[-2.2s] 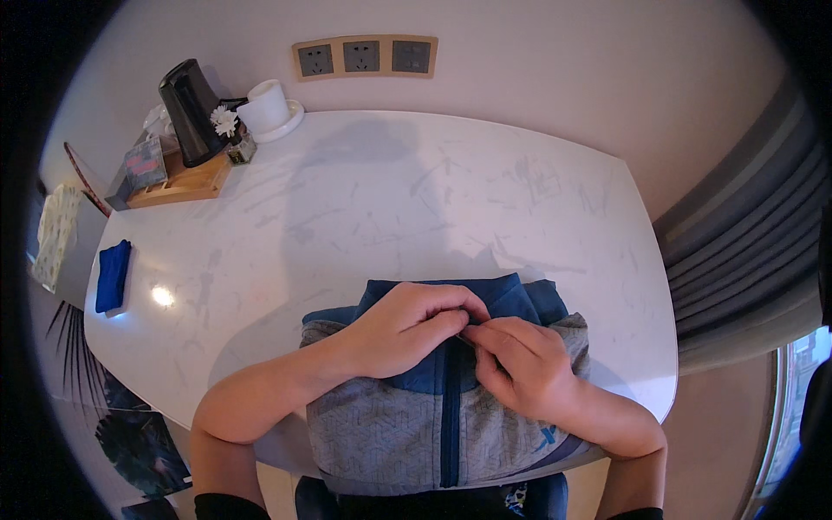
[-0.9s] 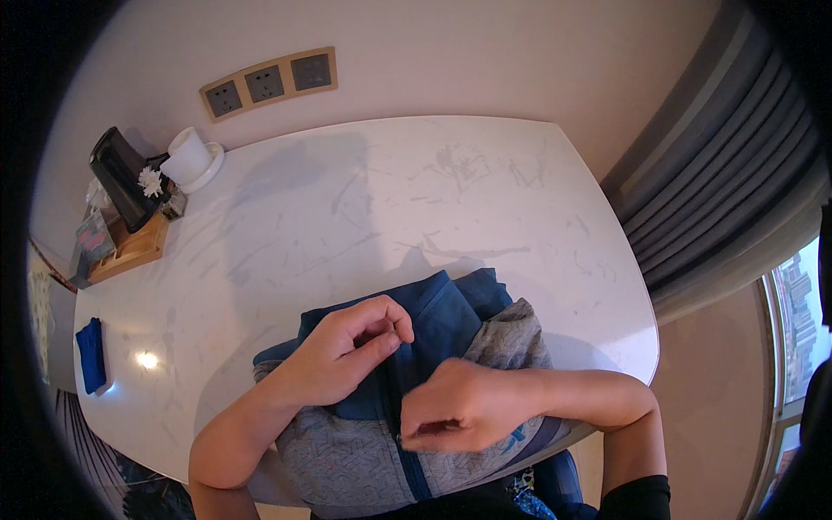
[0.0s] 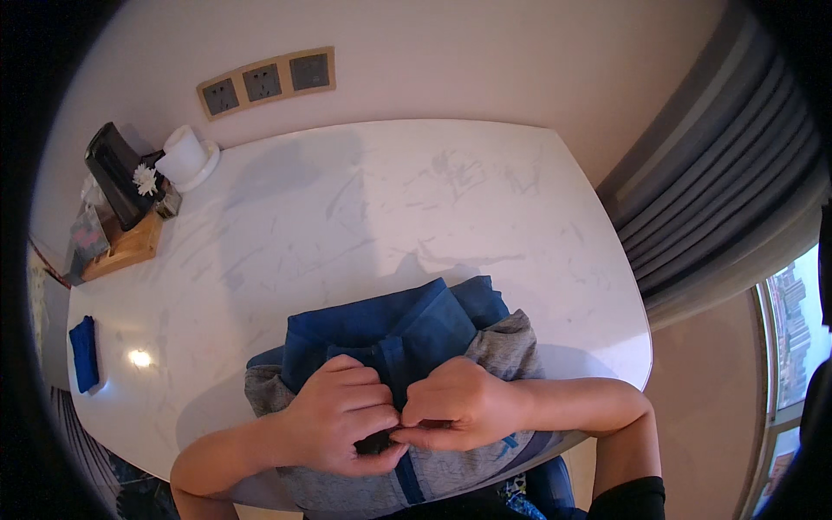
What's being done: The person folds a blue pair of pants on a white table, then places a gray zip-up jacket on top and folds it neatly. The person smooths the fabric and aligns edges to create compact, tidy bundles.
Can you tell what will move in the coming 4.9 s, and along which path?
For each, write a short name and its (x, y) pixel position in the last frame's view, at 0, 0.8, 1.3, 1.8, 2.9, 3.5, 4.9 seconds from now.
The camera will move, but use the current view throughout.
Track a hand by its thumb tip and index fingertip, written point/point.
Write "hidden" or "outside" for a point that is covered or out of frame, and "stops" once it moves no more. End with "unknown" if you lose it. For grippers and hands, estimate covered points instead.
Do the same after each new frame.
left hand: (402, 443)/(388, 427) (378, 343)/(366, 340) (383, 359)/(371, 348) (399, 399)/(385, 367) (378, 349)/(386, 348) (376, 351)/(383, 352) (375, 357)/(381, 347)
right hand: (402, 440)/(410, 427) (416, 496)/(394, 476) (399, 407)/(404, 391) (398, 390)/(385, 356) (394, 382)/(390, 369) (393, 400)/(385, 387) (397, 383)/(391, 369)

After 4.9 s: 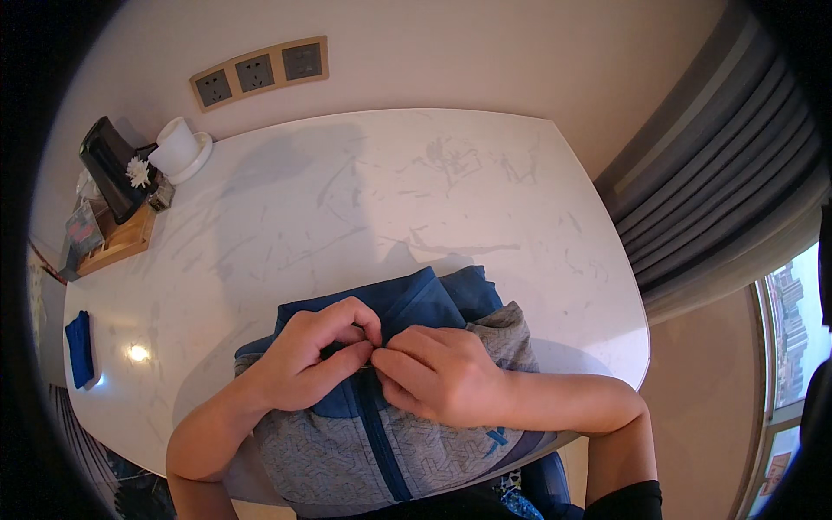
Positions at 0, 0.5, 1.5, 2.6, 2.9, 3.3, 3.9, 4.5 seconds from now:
left hand: (364, 349)/(370, 338) (361, 349)/(369, 337) (370, 336)/(377, 330) (367, 329)/(380, 328) (368, 323)/(382, 326) (373, 374)/(362, 364) (384, 375)/(373, 365) (351, 325)/(348, 321)
right hand: (387, 376)/(380, 361) (380, 381)/(373, 366) (399, 475)/(396, 467) (383, 382)/(367, 393) (375, 363)/(374, 358) (391, 358)/(391, 338) (398, 474)/(380, 446) (386, 442)/(374, 422)

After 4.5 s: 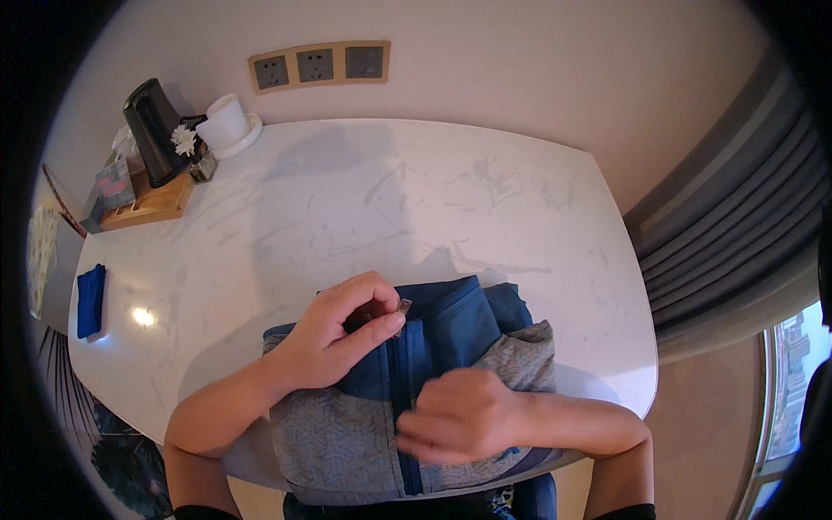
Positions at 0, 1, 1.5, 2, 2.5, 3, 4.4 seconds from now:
left hand: (390, 321)/(387, 317) (407, 338)/(421, 342) (403, 340)/(422, 340) (405, 344)/(425, 343) (409, 368)/(426, 363) (404, 370)/(421, 360) (408, 468)/(395, 456)
right hand: (405, 437)/(399, 415) (418, 371)/(413, 356) (424, 416)/(408, 405) (424, 426)/(411, 415) (419, 454)/(412, 450) (411, 461)/(412, 448) (425, 500)/(424, 485)

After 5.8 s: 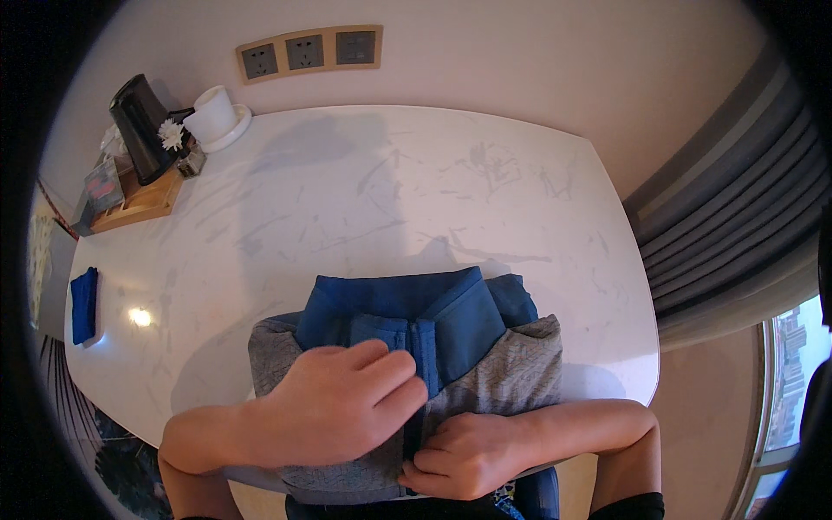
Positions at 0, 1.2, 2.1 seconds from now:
left hand: (399, 407)/(393, 398) (403, 334)/(394, 322) (397, 367)/(405, 351)
right hand: (420, 486)/(413, 471) (409, 482)/(410, 464) (420, 369)/(419, 344)

